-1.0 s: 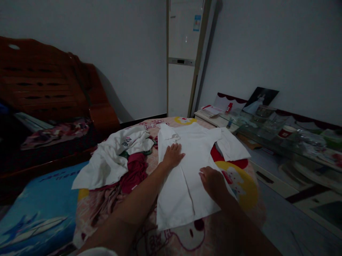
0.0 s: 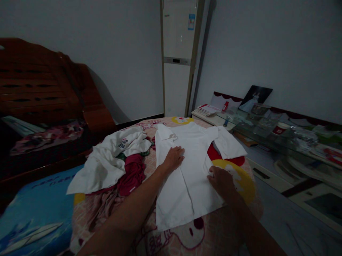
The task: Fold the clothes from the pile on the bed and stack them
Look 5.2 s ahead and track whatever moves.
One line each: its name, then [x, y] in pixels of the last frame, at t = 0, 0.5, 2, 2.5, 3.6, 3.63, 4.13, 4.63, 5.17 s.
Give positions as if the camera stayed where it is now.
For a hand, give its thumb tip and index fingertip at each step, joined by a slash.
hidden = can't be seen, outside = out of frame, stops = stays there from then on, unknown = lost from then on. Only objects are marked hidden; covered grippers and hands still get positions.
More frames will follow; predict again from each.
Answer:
white T-shirt: [188, 169] [187, 165] [181, 165] [182, 161] [184, 167] stops
left hand: [184, 157]/[185, 151] [202, 169]/[210, 166] [206, 194]/[213, 197] [200, 179]/[204, 187] [208, 203]/[210, 204] [207, 205]/[210, 206] [206, 205]/[214, 204] [208, 210]/[208, 212] [206, 218]/[207, 216]
right hand: [211, 176]/[210, 174] [215, 171]/[219, 178] [179, 136]/[179, 138] [191, 135]/[189, 136] [214, 165]/[216, 172] [214, 165]/[216, 172] [218, 179]/[223, 184] [218, 187]/[213, 172] [209, 184]/[203, 177]

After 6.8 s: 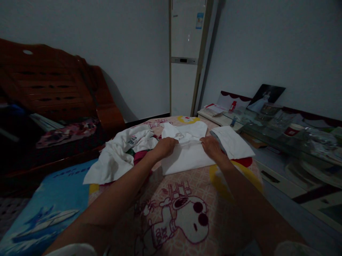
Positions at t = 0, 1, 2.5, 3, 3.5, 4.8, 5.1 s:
white T-shirt: [188, 147] [190, 165] [190, 178] stops
left hand: [173, 148]/[177, 146] [176, 201]/[185, 208] [169, 138]/[169, 140] [166, 137]/[166, 135] [165, 135]/[165, 136] [161, 137]/[166, 135] [162, 139]/[168, 139]
right hand: [204, 144]/[201, 144] [219, 192]/[214, 195] [206, 139]/[206, 139] [207, 137]/[207, 138] [203, 136]/[202, 135] [190, 145]/[188, 145] [190, 145]/[187, 145]

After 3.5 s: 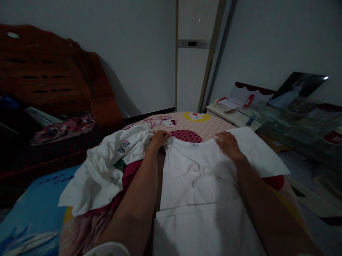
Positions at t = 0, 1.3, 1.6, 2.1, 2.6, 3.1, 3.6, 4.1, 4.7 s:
left hand: [168, 136]/[168, 137] [163, 139]/[169, 136] [164, 142]/[171, 142] [162, 135]/[166, 136] [165, 140]/[167, 137] [162, 135]/[163, 138] [166, 139]/[167, 138] [171, 135]/[173, 134] [178, 143]/[178, 141]
right hand: [216, 140]/[214, 137] [199, 150]/[196, 150] [199, 151]/[195, 150] [200, 151]/[195, 149] [198, 150]/[196, 149] [201, 152]/[198, 149] [200, 151]/[198, 150] [200, 152]/[198, 151] [203, 148]/[202, 147]

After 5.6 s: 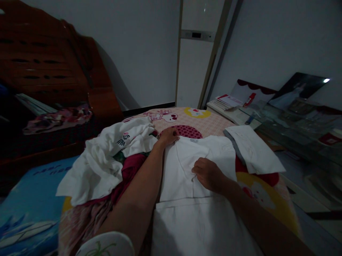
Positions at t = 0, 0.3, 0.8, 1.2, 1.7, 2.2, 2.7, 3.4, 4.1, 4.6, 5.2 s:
left hand: [178, 138]/[179, 136] [177, 138]/[179, 136] [177, 138]/[178, 136] [178, 138]/[179, 136] [199, 144]/[203, 144] [200, 147]/[202, 147] [202, 146]/[204, 144] [199, 145]/[201, 144] [206, 156]/[210, 151] [205, 157]/[210, 151] [212, 141]/[207, 147]
right hand: [199, 174]/[196, 177] [206, 164]/[203, 166] [216, 166]/[211, 168] [212, 160]/[217, 168] [206, 165]/[200, 159] [204, 167]/[197, 165] [204, 169]/[202, 170] [192, 183]/[191, 182] [231, 153]/[229, 155] [236, 162]/[233, 162] [206, 155]/[202, 153]

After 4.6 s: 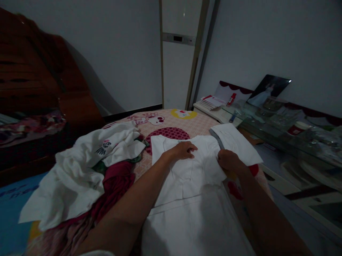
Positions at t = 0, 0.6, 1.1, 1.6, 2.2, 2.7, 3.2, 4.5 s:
left hand: [193, 158]/[197, 151] [198, 141]/[194, 148] [195, 147]/[192, 150] [195, 147]/[189, 150] [190, 148]/[187, 150] [190, 149]/[187, 151] unknown
right hand: [221, 159]/[220, 159] [192, 155]/[189, 153] [212, 140]/[209, 143] [205, 134]/[204, 136] [208, 132]/[206, 133] [199, 133]/[197, 135] [198, 131]/[196, 132] [204, 152]/[203, 152]

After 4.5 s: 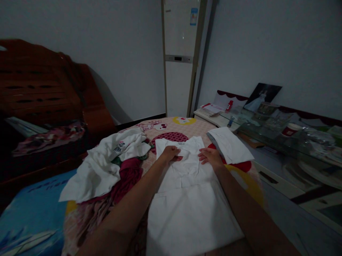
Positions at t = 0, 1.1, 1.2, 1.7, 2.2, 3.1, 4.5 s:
right hand: [200, 151]/[200, 151] [191, 174]/[189, 172] [193, 173]/[190, 172] [197, 174]/[195, 171] [191, 171]/[192, 174] [193, 171]/[189, 173] [202, 157]/[199, 157]

